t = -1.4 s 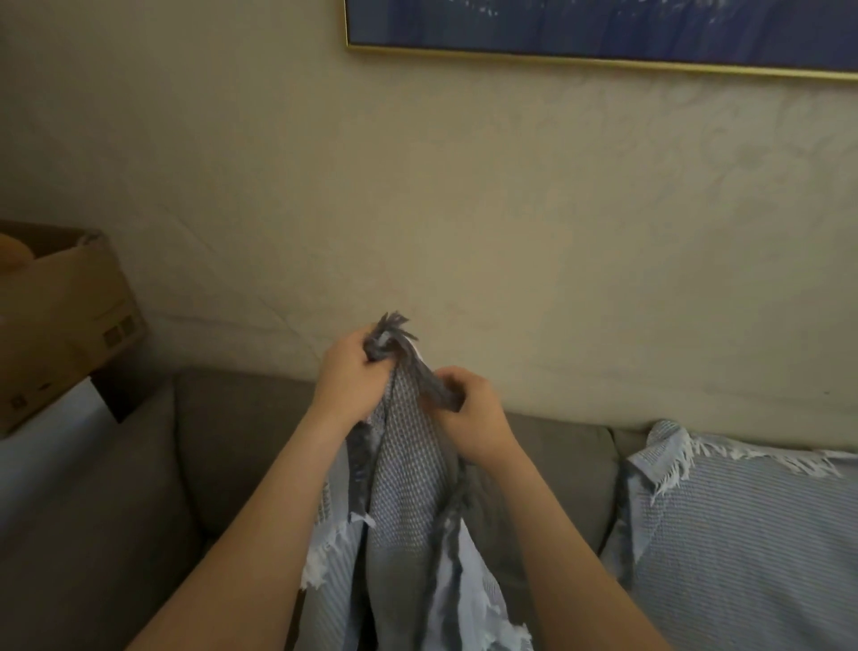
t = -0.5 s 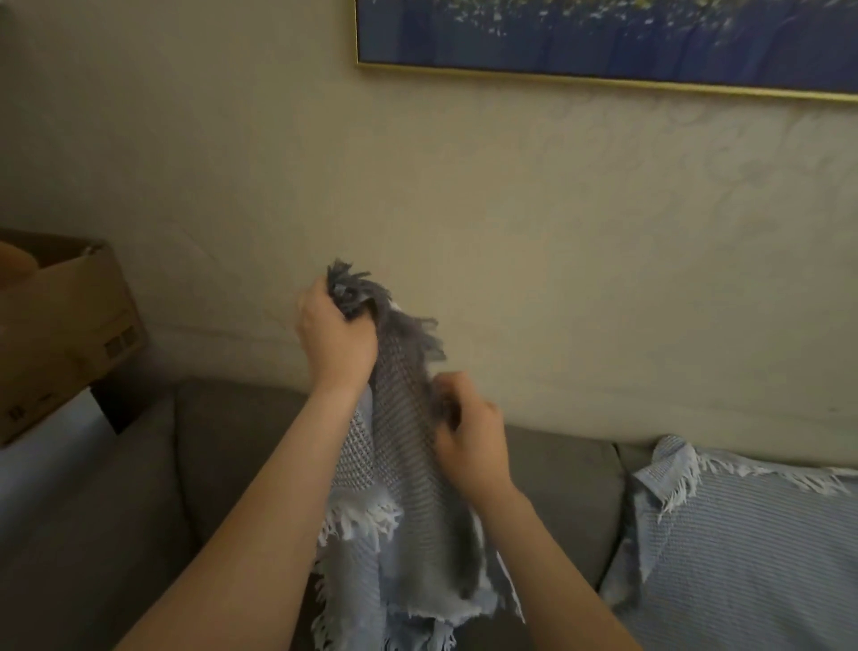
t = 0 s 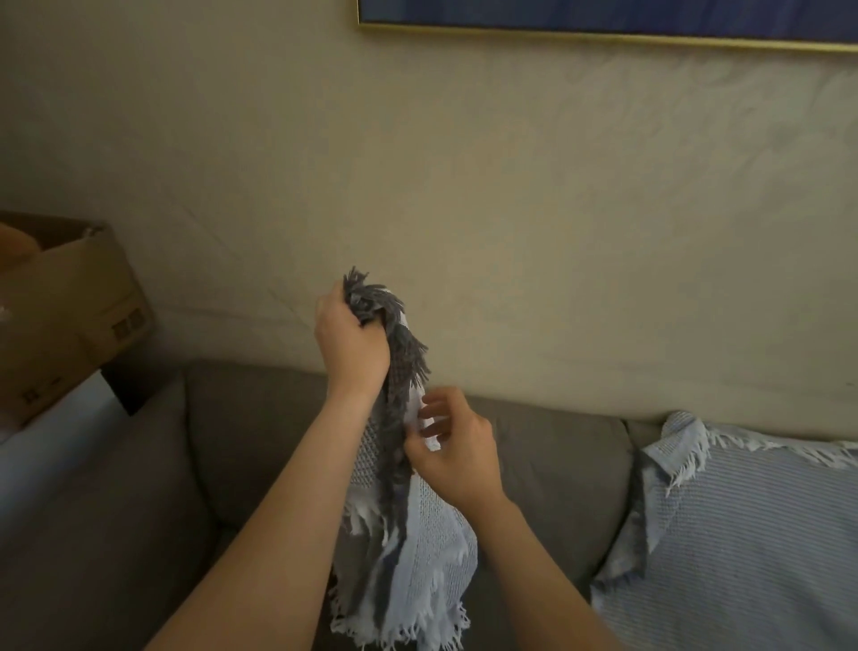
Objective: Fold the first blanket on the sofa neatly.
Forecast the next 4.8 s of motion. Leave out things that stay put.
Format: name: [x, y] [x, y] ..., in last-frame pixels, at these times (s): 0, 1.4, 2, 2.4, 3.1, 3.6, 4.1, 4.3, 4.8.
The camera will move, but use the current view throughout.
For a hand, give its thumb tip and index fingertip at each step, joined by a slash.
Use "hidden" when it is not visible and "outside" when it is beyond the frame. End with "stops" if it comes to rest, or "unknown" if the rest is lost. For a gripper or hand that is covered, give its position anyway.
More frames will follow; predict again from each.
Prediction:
gray-blue woven fringed blanket: [399, 483] [393, 498] [399, 488] [403, 490] [405, 493] [402, 491] [413, 484] [410, 479] [423, 480]
left hand: [367, 316]/[376, 297] [380, 325]/[383, 307] [382, 321]/[382, 308] [378, 314]/[374, 306] [380, 318]/[378, 303] [380, 316]/[380, 306] [373, 314]/[373, 298] [373, 307]/[373, 292] [354, 307]/[353, 283]
right hand: [407, 423]/[423, 404] [395, 478]/[426, 491] [440, 476]/[446, 474] [453, 493]/[455, 497] [452, 490]/[444, 478] [458, 473]/[453, 489] [474, 473]/[485, 478] [468, 499]/[491, 503] [455, 490]/[480, 518]

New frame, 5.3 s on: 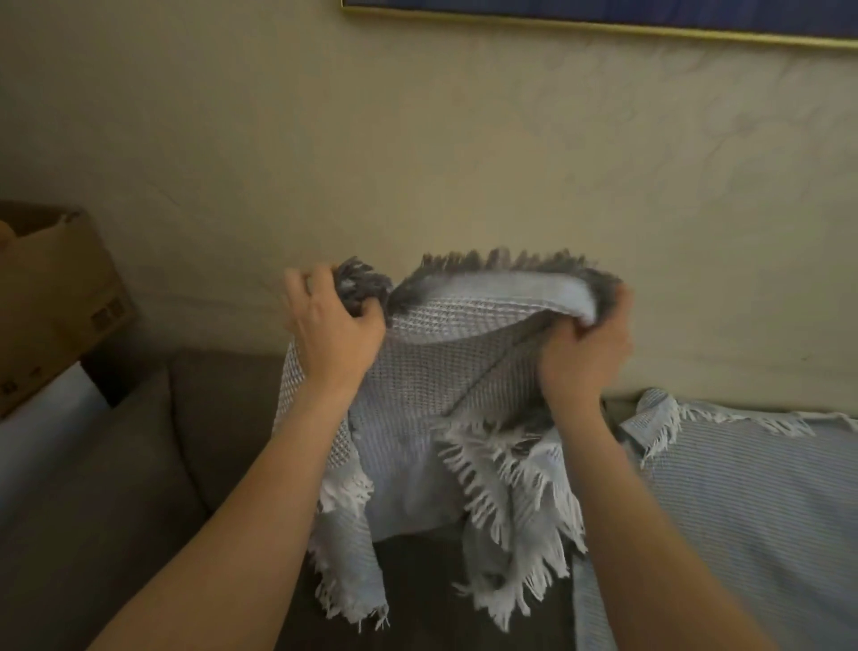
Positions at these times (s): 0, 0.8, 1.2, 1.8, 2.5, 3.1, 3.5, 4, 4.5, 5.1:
gray-blue woven fringed blanket: [436, 416] [456, 551] [456, 572] [437, 593] [441, 537] [417, 459] [407, 468] [414, 566] [404, 557] [402, 528]
left hand: [366, 303]/[343, 288] [378, 386]/[375, 390] [390, 435]/[383, 465] [441, 480]/[430, 458] [338, 476]/[353, 467] [334, 309]/[343, 294] [387, 325]/[351, 340] [419, 431]/[429, 452] [408, 440]/[412, 451] [373, 401]/[363, 420]
right hand: [575, 312]/[586, 280] [516, 432]/[546, 457] [509, 440]/[507, 469] [455, 473]/[461, 479] [510, 394]/[526, 428] [485, 352]/[478, 352] [487, 362]/[496, 350] [434, 460]/[439, 441] [420, 461]/[432, 438] [462, 483]/[469, 493]

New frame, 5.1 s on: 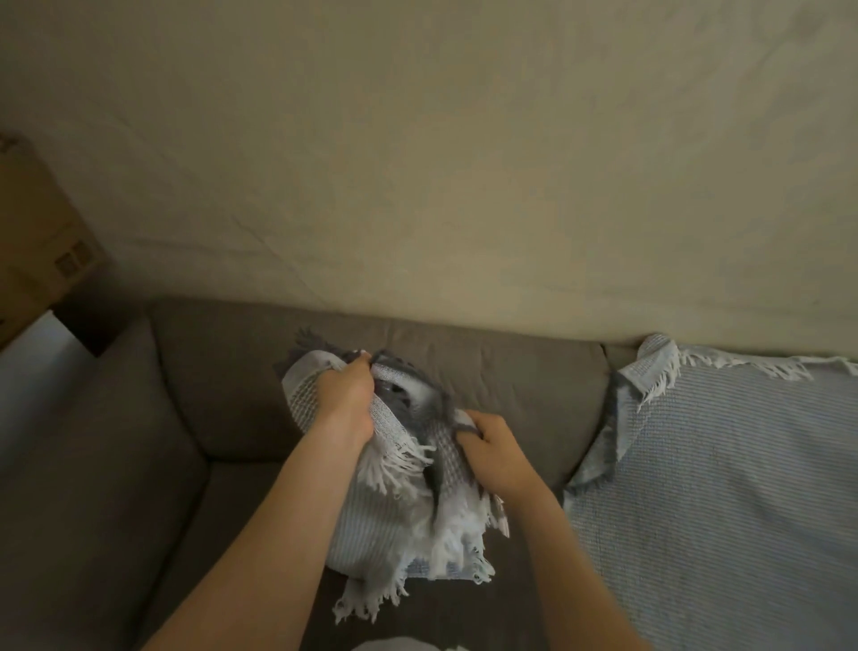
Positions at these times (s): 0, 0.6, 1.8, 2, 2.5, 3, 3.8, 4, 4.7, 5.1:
gray-blue woven fringed blanket: [402, 483] [424, 486] [434, 489] [436, 488] [441, 506] [441, 514] [441, 516] [439, 517] [441, 502] [446, 509]
left hand: [368, 354]/[358, 373] [372, 401]/[376, 398] [421, 385]/[435, 403] [423, 384]/[434, 393] [445, 407]/[447, 352] [437, 426]/[443, 427] [431, 430]/[414, 437] [442, 420]/[428, 442] [421, 398]/[408, 424] [461, 428]/[460, 398]
right hand: [463, 438]/[472, 449] [531, 397]/[547, 373] [476, 405]/[473, 418] [470, 412]/[468, 417] [469, 406]/[460, 395] [461, 442]/[465, 396] [481, 404]/[477, 422] [475, 395]/[478, 439] [472, 415]/[488, 381] [472, 408]/[471, 401]

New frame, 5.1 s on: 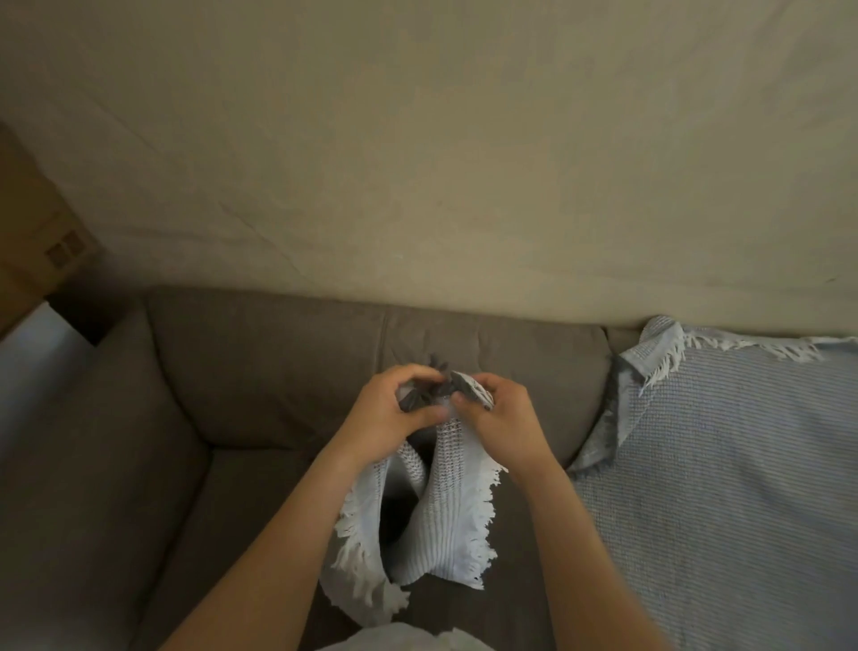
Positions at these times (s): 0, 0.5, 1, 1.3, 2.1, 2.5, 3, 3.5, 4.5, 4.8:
gray-blue woven fringed blanket: [429, 499] [431, 499] [430, 501] [430, 502] [426, 496] [421, 498] [426, 493] [409, 505] [410, 520] [409, 514]
left hand: [445, 417]/[444, 386] [453, 409]/[457, 385] [454, 419]/[453, 410] [447, 406]/[446, 401] [414, 397]/[391, 376] [370, 411]/[366, 427] [403, 383]/[375, 410] [438, 384]/[425, 413] [416, 409]/[435, 417] [428, 428]/[421, 396]
right hand: [458, 397]/[456, 389] [480, 389]/[456, 389] [477, 388]/[457, 400] [476, 387]/[454, 389] [466, 393]/[474, 410] [490, 387]/[492, 398] [489, 383]/[498, 386] [440, 385]/[448, 400] [445, 429]/[425, 421] [456, 404]/[480, 415]

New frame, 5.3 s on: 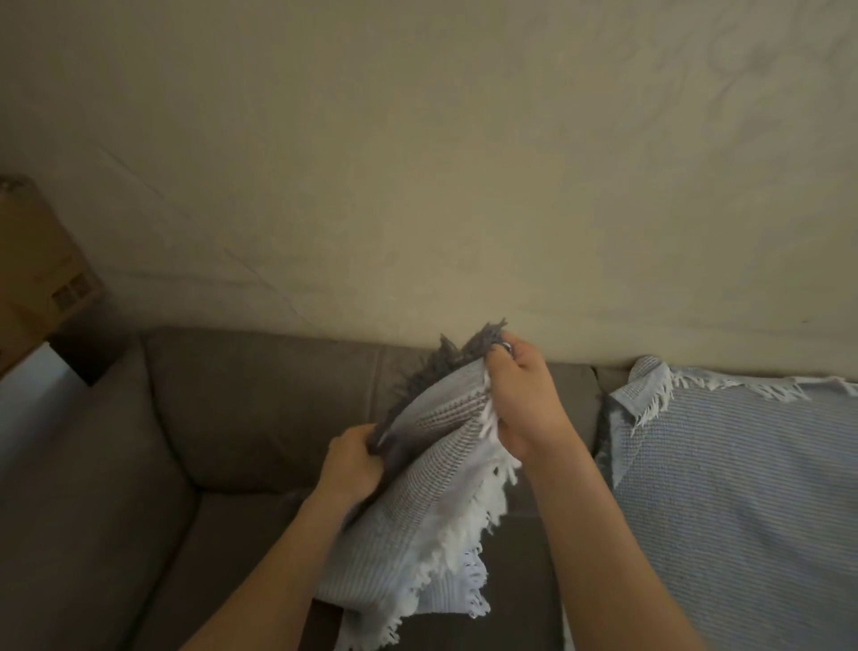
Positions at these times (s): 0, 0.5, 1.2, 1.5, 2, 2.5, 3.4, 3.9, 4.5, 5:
gray-blue woven fringed blanket: [422, 490] [379, 447] [397, 474] [420, 490] [368, 469] [387, 553] [375, 523] [388, 511] [424, 477] [426, 455]
left hand: [397, 443]/[391, 454] [345, 298]/[354, 280] [321, 360]/[324, 365] [307, 346]/[307, 345] [294, 284]/[303, 265] [296, 339]/[306, 354] [306, 377]/[295, 390] [301, 373]/[310, 340] [376, 394]/[370, 415] [395, 356]/[388, 346]
right hand: [486, 354]/[487, 369] [450, 382]/[466, 388] [438, 415]/[429, 390] [461, 411]/[479, 377] [512, 375]/[511, 353] [480, 428]/[489, 418] [497, 422]/[502, 429] [440, 420]/[471, 426] [472, 363]/[451, 350] [485, 335]/[483, 329]

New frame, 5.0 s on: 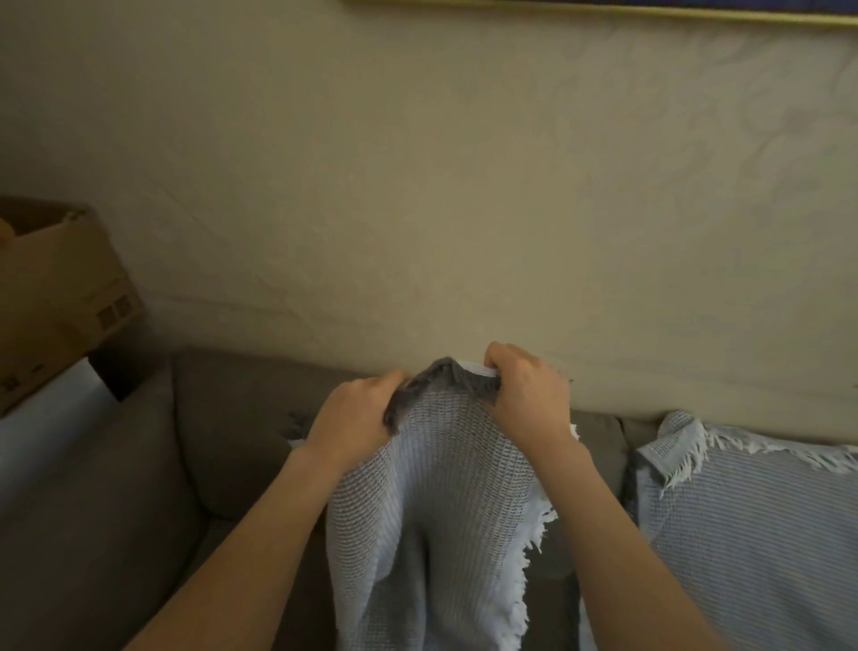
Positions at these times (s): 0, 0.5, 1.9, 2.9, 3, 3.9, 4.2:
gray-blue woven fringed blanket: [436, 510] [434, 511] [425, 513] [409, 498] [409, 498] [436, 483] [457, 490]
left hand: [410, 402]/[404, 390] [404, 404]/[421, 410] [393, 336]/[398, 346] [369, 326]/[379, 333] [363, 330]/[368, 337] [367, 320]/[389, 307] [416, 345]/[391, 283]
right hand: [503, 386]/[501, 380] [502, 383]/[518, 390] [427, 456]/[476, 455] [471, 451]/[494, 459] [486, 446]/[508, 450] [479, 374]/[497, 383] [513, 355]/[532, 370]

